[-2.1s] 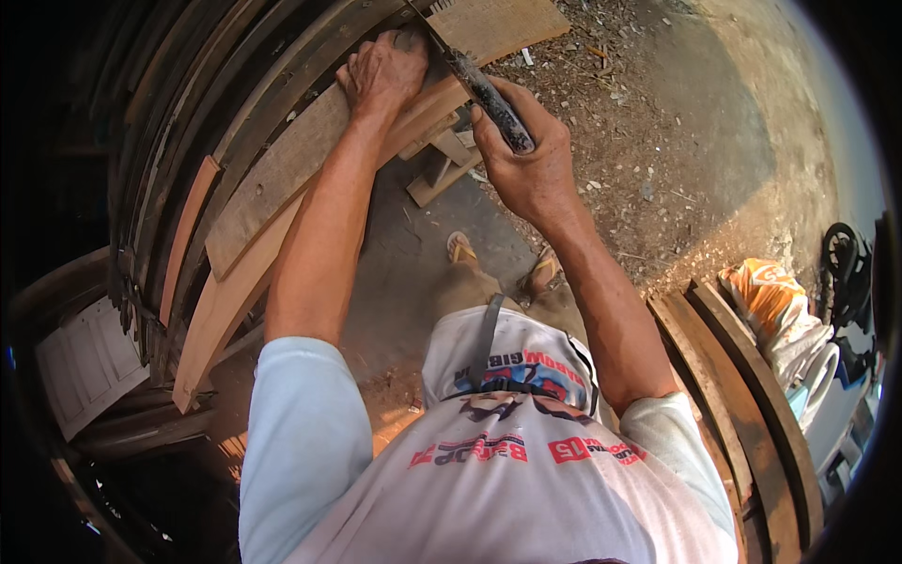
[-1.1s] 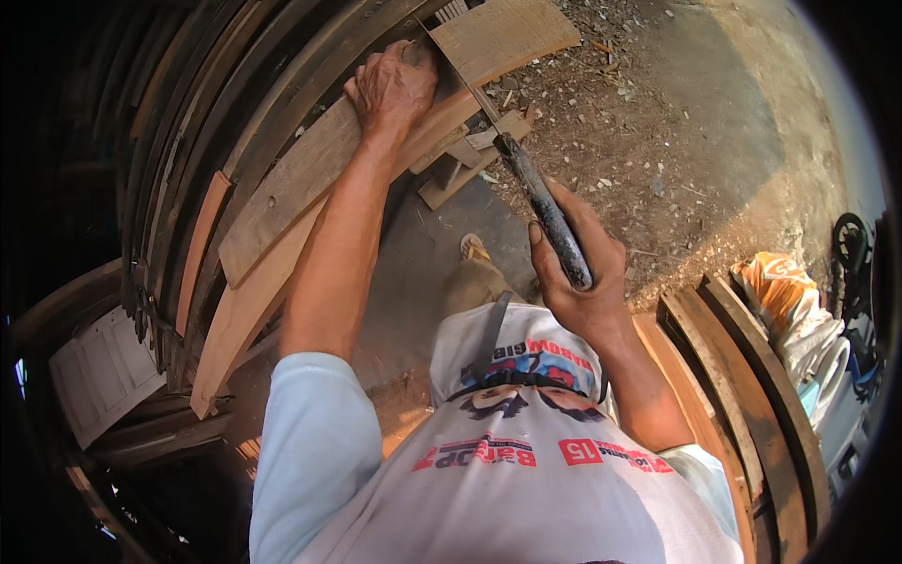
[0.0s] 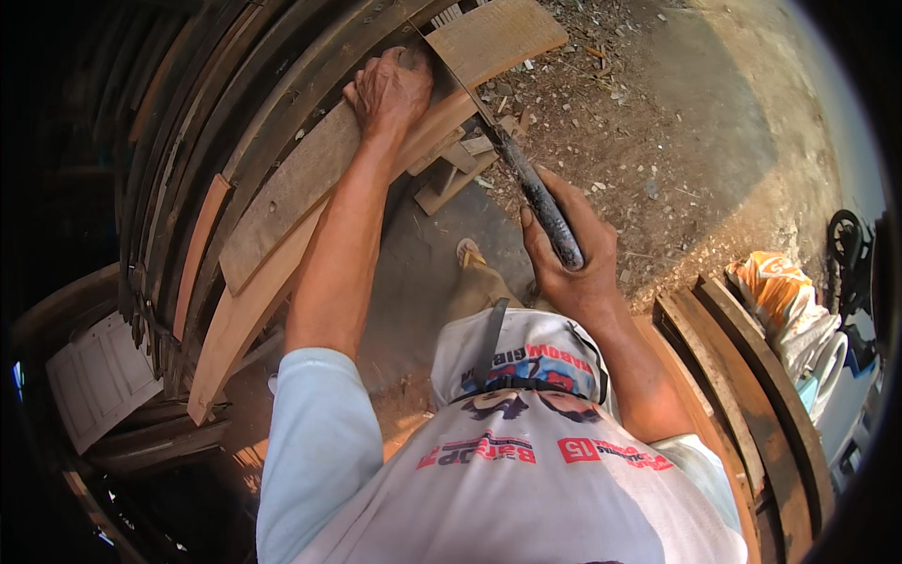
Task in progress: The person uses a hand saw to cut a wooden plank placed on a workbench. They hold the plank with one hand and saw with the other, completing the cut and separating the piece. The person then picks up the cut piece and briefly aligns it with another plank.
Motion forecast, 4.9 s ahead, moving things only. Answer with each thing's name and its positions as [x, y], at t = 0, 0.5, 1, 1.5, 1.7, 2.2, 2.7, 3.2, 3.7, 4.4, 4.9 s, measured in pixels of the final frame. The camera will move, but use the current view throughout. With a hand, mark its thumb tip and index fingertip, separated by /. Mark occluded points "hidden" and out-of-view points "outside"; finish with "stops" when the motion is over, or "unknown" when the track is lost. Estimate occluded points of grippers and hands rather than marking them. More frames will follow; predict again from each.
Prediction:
hand saw with black handle: [495, 130] [454, 70] [469, 99] [501, 138] [451, 72] [507, 149] [445, 60] [479, 118] [499, 131] [470, 91] [504, 128]
left hand: [418, 57]/[391, 51] [423, 54]/[395, 48] [413, 60]/[384, 57] [411, 55]/[385, 54] [415, 55]/[391, 54] [416, 57]/[389, 58] [422, 51]/[398, 59] [409, 46]/[392, 60] [410, 42]/[398, 63] [413, 43]/[405, 62] [415, 46]/[409, 67]
right hand: [524, 211]/[534, 166] [476, 130]/[484, 95] [498, 174]/[499, 131] [516, 206]/[523, 162] [471, 127]/[476, 90] [534, 229]/[547, 186] [464, 112]/[473, 88] [509, 198]/[518, 152] [521, 206]/[531, 159] [501, 147]/[505, 115] [541, 204]/[548, 171]

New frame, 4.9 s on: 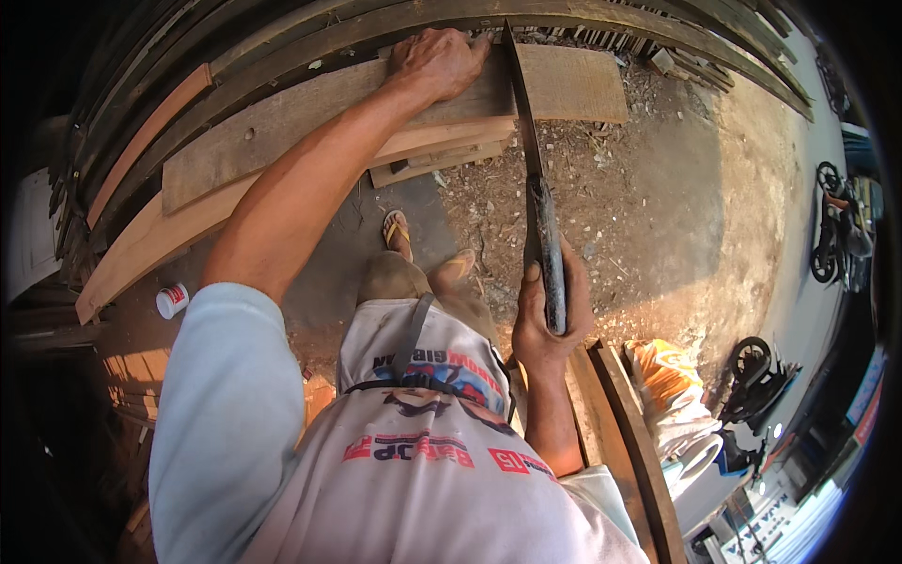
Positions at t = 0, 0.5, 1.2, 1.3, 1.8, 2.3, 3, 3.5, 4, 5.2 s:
hand saw with black handle: [537, 179] [539, 214] [523, 144] [535, 222] [533, 194] [535, 178] [538, 234] [530, 162] [539, 206] [538, 134]
right hand: [536, 263]/[553, 237] [530, 294]/[550, 267] [520, 220]/[539, 195] [524, 286]/[547, 260] [525, 272]/[545, 246] [529, 263]/[557, 236] [526, 308]/[545, 280] [528, 239]/[553, 213] [531, 290]/[558, 263] [537, 227]/[561, 201]

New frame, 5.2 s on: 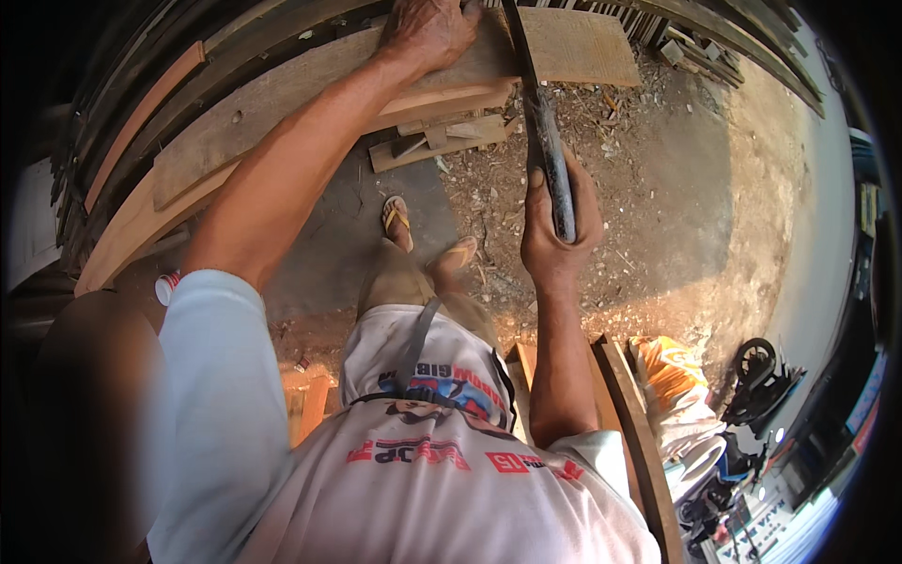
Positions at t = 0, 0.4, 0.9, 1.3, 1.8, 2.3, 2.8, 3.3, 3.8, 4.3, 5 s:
hand saw with black handle: [536, 96] [537, 108] [557, 199] [555, 185] [550, 120] [553, 158] [558, 197] [570, 188] [545, 99] [549, 85] [560, 144]
weathered wooden plank with a knot: [355, 58] [353, 55] [353, 55] [351, 57] [373, 83] [368, 75] [371, 68] [371, 84] [366, 74] [372, 66] [372, 74]
left hand: [475, 6]/[460, 5] outside/[458, 3] outside/[456, 1] outside [511, 33]/[492, 29] [495, 15]/[463, 14] [492, 13]/[462, 16] [507, 18]/[485, 17] [496, 13]/[468, 13] [489, 12]/[462, 16] [496, 13]/[469, 12]
right hand: [536, 197]/[563, 168] [540, 190]/[558, 165] [551, 276]/[574, 247] [546, 260]/[572, 234] [529, 200]/[560, 174] [547, 248]/[573, 215] [554, 285]/[574, 252] [570, 263]/[581, 239] [550, 175]/[568, 154] [547, 173]/[567, 145] [562, 235]/[578, 209]

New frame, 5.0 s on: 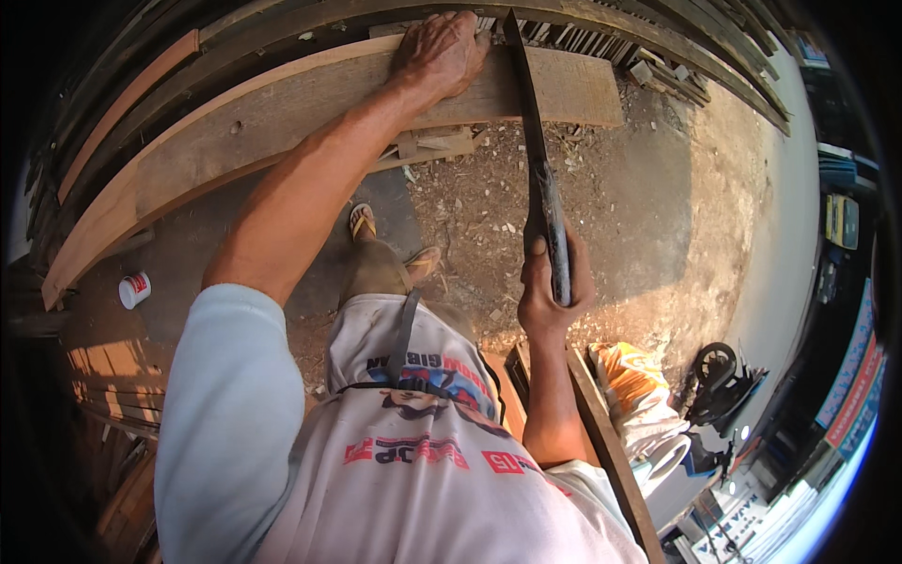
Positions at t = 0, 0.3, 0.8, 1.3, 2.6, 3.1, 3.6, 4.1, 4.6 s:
hand saw with black handle: [538, 164] [546, 216] [546, 192] [536, 115] [531, 88] [525, 112] [547, 195] [549, 212] [538, 98]
left hand: [488, 37]/[462, 33] [485, 38]/[456, 36] [490, 35]/[462, 35] [485, 32]/[461, 33] [484, 33]/[461, 33] [470, 33]/[446, 34] [475, 35]/[448, 37] [476, 31]/[449, 33] [478, 28]/[457, 22]
right hand: [537, 246]/[551, 223] [546, 297]/[560, 270] [540, 271]/[553, 249] [535, 179]/[550, 163] [538, 171]/[549, 150] [534, 177]/[549, 159] [549, 279]/[562, 255] [551, 280]/[565, 257] [551, 166]/[558, 149]

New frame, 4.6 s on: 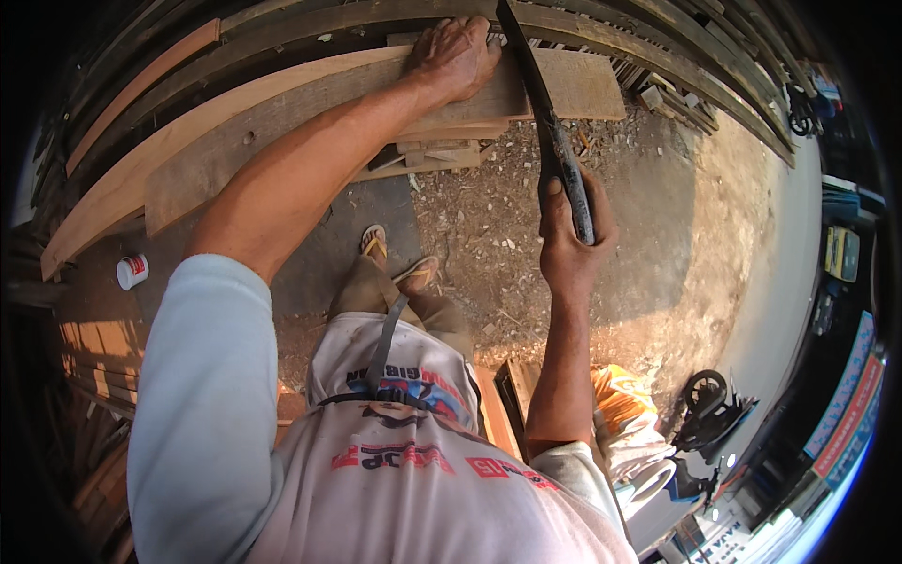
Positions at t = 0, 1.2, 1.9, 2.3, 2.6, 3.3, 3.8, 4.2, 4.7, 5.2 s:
hand saw with black handle: [547, 117] [543, 101] [549, 112] [549, 147] [550, 223] [537, 141] [543, 118] [542, 127] [540, 119] [570, 253]
left hand: [494, 43]/[474, 34] [499, 50]/[479, 39] [511, 51]/[492, 42] [507, 50]/[490, 40] [497, 49]/[478, 40] [496, 46]/[478, 38] [501, 40]/[486, 34] [503, 43]/[484, 33] [500, 45]/[486, 40] [494, 46]/[479, 40]
right hand: [553, 186]/[562, 169] [546, 168]/[551, 158] [546, 175]/[557, 160] [547, 227]/[559, 207] [544, 292]/[558, 269] [538, 215]/[550, 198] [542, 182]/[550, 169] [538, 207]/[549, 186] [532, 189]/[546, 169] [560, 347]/[586, 319]

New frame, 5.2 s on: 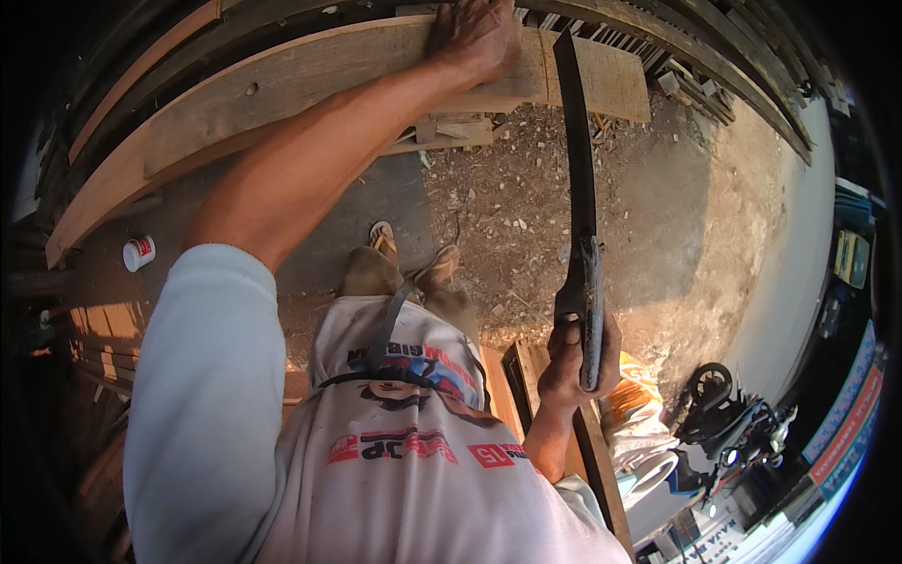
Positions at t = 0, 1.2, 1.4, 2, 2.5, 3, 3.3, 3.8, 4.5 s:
hand saw with black handle: [585, 233] [549, 191] [542, 184] [565, 159] [569, 147] [577, 72] [575, 134] [580, 177] [588, 61]
weathered wooden plank with a knot: [390, 52] [412, 20] [411, 16] [383, 18] [372, 16] [376, 13] [382, 11] [373, 2] [371, 2]
left hand: [504, 18]/[487, 13] [463, 46]/[474, 19] [512, 34]/[504, 19] [520, 8]/[499, 5] [524, 7]/[498, 2] [526, 4]/[498, 4] [525, 2]/[499, 3] outside outside
right hand: [574, 332]/[601, 303] [511, 297]/[561, 273] [497, 288]/[550, 260] [516, 276]/[579, 235] [534, 251]/[584, 205] [534, 175]/[579, 134] [542, 237]/[588, 199] [546, 313]/[603, 260] [548, 173]/[592, 133]

